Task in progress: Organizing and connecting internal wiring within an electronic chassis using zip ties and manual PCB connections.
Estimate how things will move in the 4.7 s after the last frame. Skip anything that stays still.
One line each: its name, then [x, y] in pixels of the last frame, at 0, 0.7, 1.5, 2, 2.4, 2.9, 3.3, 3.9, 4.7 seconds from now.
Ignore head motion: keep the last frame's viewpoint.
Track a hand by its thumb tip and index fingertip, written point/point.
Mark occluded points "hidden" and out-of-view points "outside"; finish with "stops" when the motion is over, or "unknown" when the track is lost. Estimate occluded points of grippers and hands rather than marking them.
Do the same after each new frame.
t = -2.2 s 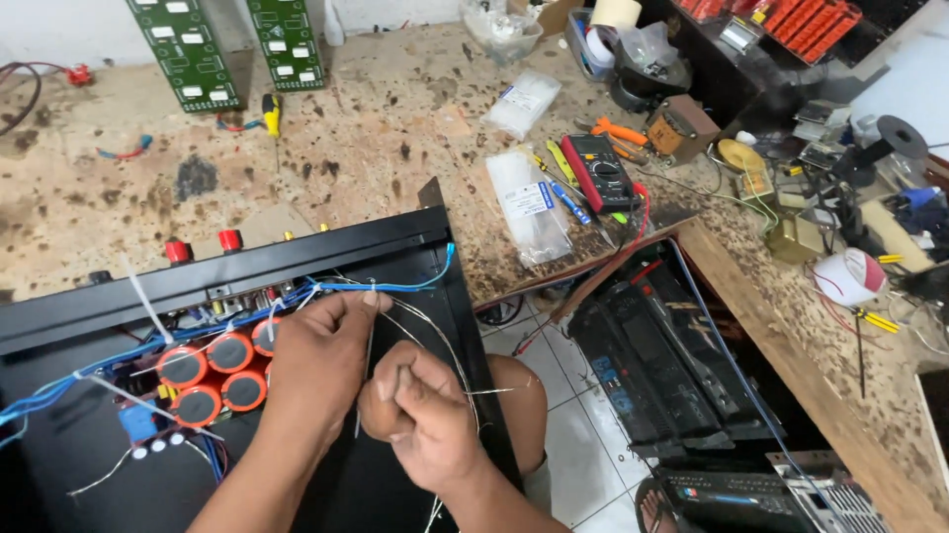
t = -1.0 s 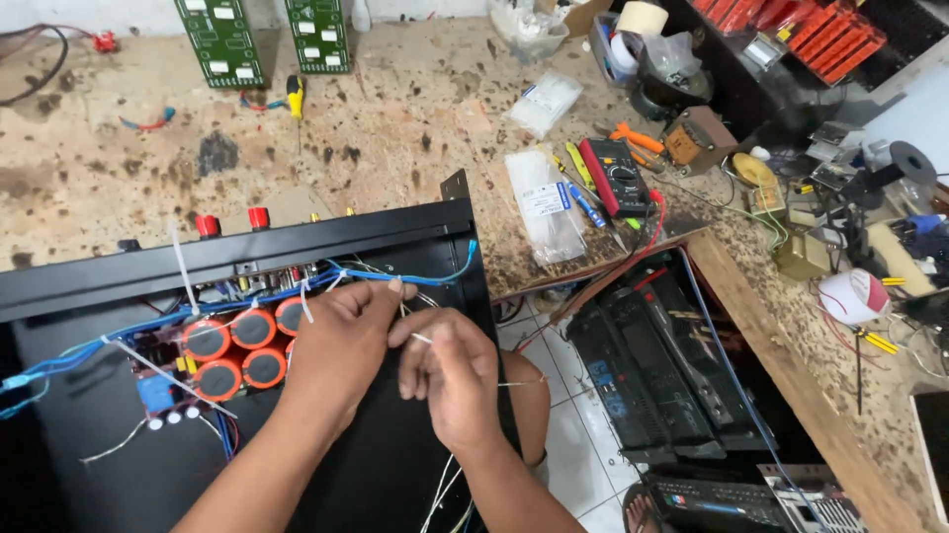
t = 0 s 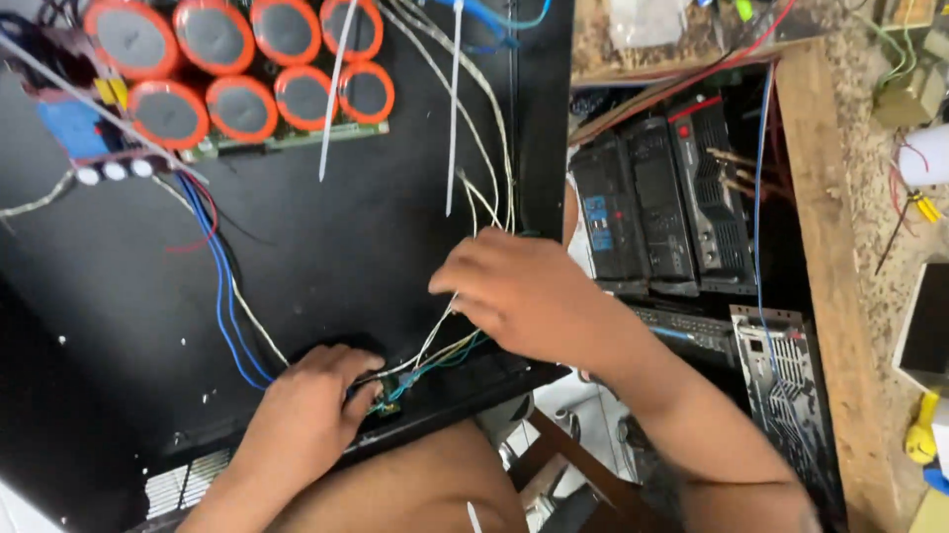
thin blue, green and yellow wires: [442, 360] [442, 360] [478, 335] [473, 347] [435, 351] [443, 337] [448, 331] [456, 324] [465, 324]
left hand: [372, 391]/[379, 366] [417, 371]/[419, 345] [329, 367]/[349, 338] [337, 391]/[357, 364] [353, 413]/[373, 390] [337, 410]/[373, 380] [321, 403]/[365, 374] [339, 409]/[368, 375] [316, 376]/[337, 350]
right hand: [461, 304]/[441, 291] [531, 303]/[530, 295] [427, 381]/[416, 369] [441, 368]/[446, 360] [464, 342]/[463, 356] [482, 323]/[460, 326] [501, 300]/[476, 306] [507, 295]/[489, 294] [568, 263]/[521, 268]

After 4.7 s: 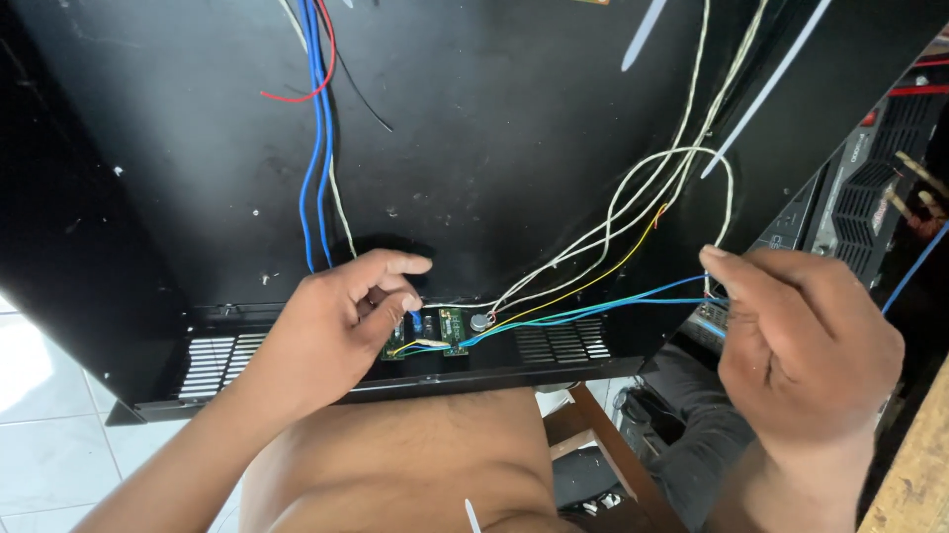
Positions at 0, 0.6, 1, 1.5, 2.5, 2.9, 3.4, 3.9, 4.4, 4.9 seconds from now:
thin blue, green and yellow wires: [608, 305] [610, 302] [611, 303] [612, 314] [612, 313] [598, 315] [575, 339] [577, 338] [536, 333] [536, 333]
left hand: [402, 298]/[429, 275] [409, 306]/[434, 293] [406, 308]/[433, 293] [418, 340]/[445, 332] [434, 344]/[438, 343] [438, 343]/[440, 340] [433, 340]/[447, 335] [412, 334]/[433, 317] [421, 341]/[424, 340] [328, 281]/[340, 273]
right hand: [776, 274]/[713, 261] [745, 265]/[739, 263] [730, 277]/[741, 250] [766, 281]/[777, 261] [758, 298]/[761, 278] [537, 330]/[522, 319] [508, 330]/[488, 318] [502, 330]/[492, 320] [520, 300]/[507, 286] [546, 283]/[541, 276]

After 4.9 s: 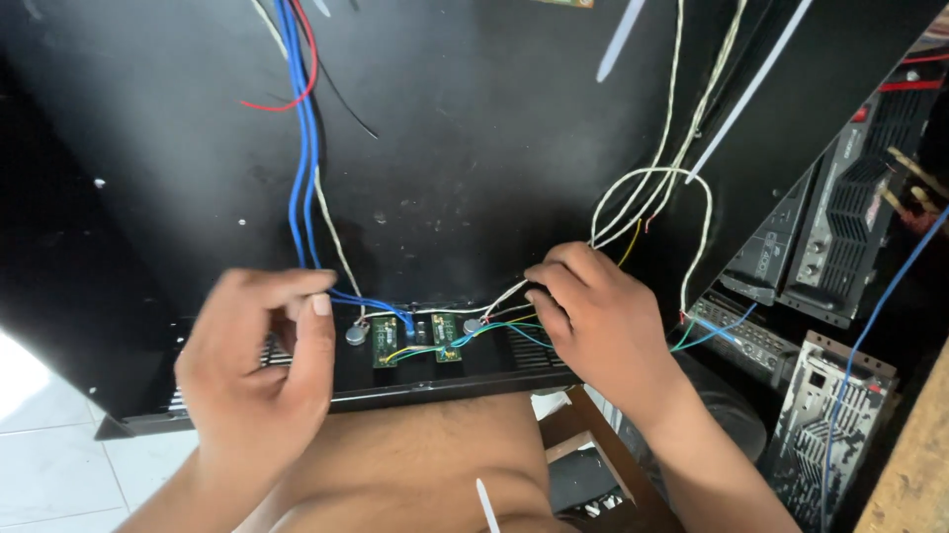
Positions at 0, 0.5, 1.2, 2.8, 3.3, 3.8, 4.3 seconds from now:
white shielded cable: [612, 187] [612, 187] [612, 187] [612, 187] [612, 187] [612, 187] [651, 201]
white shielded cable: [316, 170] [316, 170] [316, 170] [111, 267] [125, 278] [144, 293] [170, 315]
thick blue wire pair: [305, 175] [321, 184] [313, 198] [296, 188] stops
left hand: [316, 291]/[329, 282] [349, 244]/[323, 240] [307, 307]/[341, 264] [213, 342]/[224, 341] unknown
right hand: [540, 287]/[534, 280] [529, 282]/[534, 280] [532, 280]/[533, 278] [524, 291]/[522, 286] [240, 425]/[224, 408] [374, 356]/[376, 348] [741, 252]/[764, 233]

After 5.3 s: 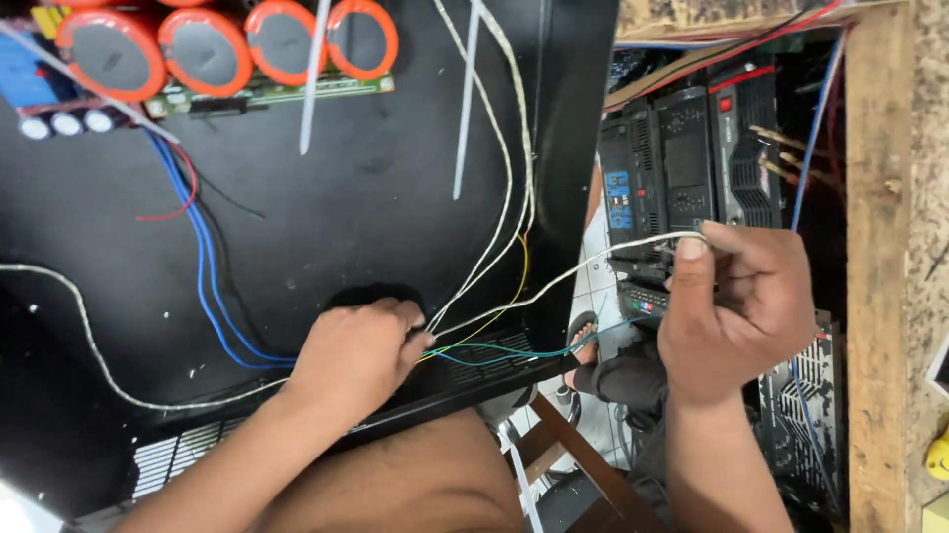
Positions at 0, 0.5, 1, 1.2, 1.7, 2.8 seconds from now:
white shielded cable: [564, 275] [575, 273] [569, 263] [569, 262] [465, 225] [448, 215]
left hand: [418, 346]/[403, 337] [412, 336]/[430, 329] [429, 346]/[430, 329] [448, 352]/[446, 342] [463, 358]/[459, 363] [462, 369]/[453, 384]
right hand: [704, 236]/[712, 235] [707, 242]/[717, 237] [704, 237]/[711, 232] [709, 228]/[715, 221] [539, 180]/[538, 158] [447, 107]/[424, 98]

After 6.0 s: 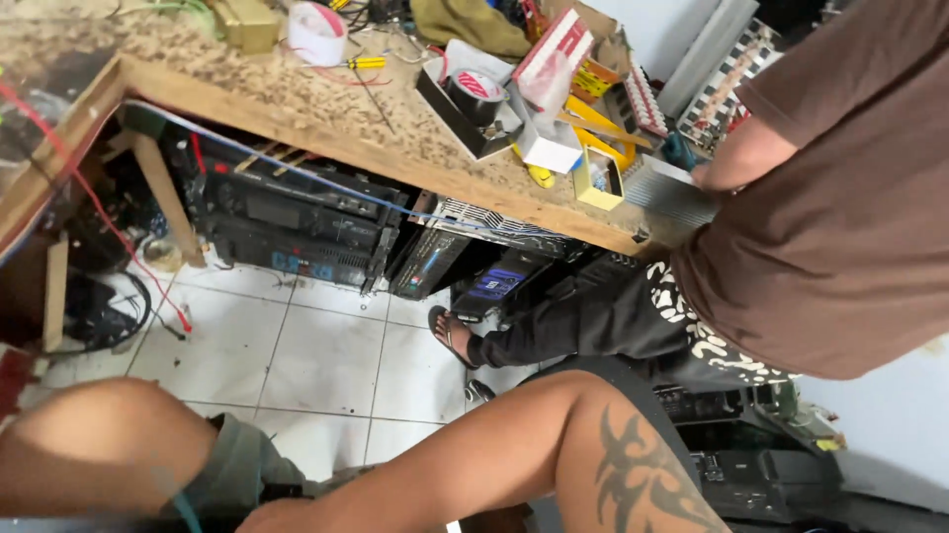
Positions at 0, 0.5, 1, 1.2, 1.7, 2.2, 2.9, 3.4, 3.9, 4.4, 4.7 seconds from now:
thin blue, green and yellow wires: hidden hidden hidden [203, 501] outside outside outside outside outside outside outside

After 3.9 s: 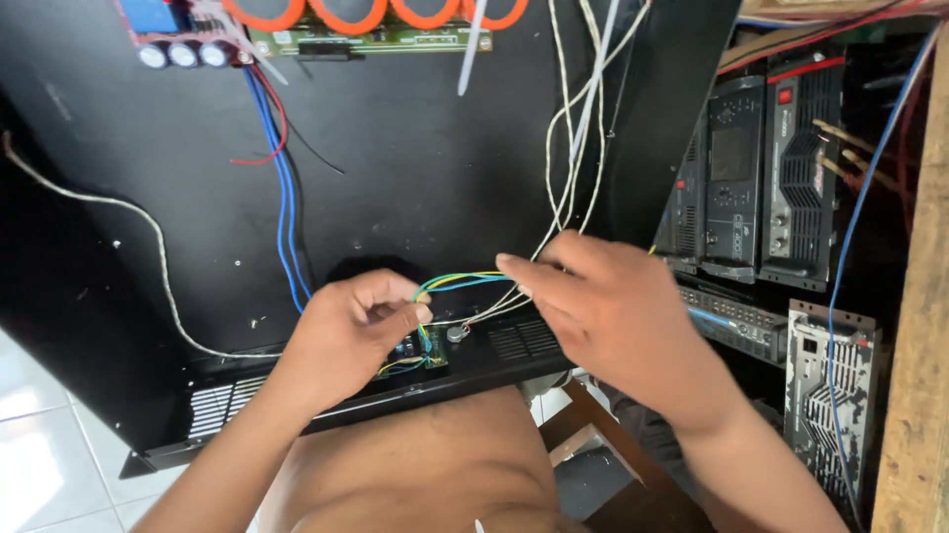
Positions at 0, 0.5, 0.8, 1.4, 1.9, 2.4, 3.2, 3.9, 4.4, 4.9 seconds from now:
thin blue, green and yellow wires: [467, 278] [398, 267] [292, 277] [244, 343] [242, 309] [267, 263] [293, 266] [264, 329] stops
white shielded cable: [602, 155] [602, 155] [602, 155] [602, 155] [602, 155] [602, 155] [602, 155] [602, 155] [602, 155] [601, 200]
left hand: [426, 307]/[424, 322] [372, 294]/[367, 301] [320, 286]/[312, 291] [281, 353]/[273, 363] [301, 313]/[295, 315] [326, 317]/[301, 288] [317, 334]/[312, 314] [254, 334]/[211, 307] [489, 325]/[489, 288] [503, 323]/[510, 276]
right hand: [538, 276]/[502, 263] [452, 312]/[448, 296] [423, 327]/[416, 323] [417, 338]/[397, 342] [401, 337]/[392, 326] [397, 314]/[390, 314] [426, 325]/[386, 330] [507, 296]/[500, 288] [607, 285]/[595, 251] [555, 296]/[550, 255]

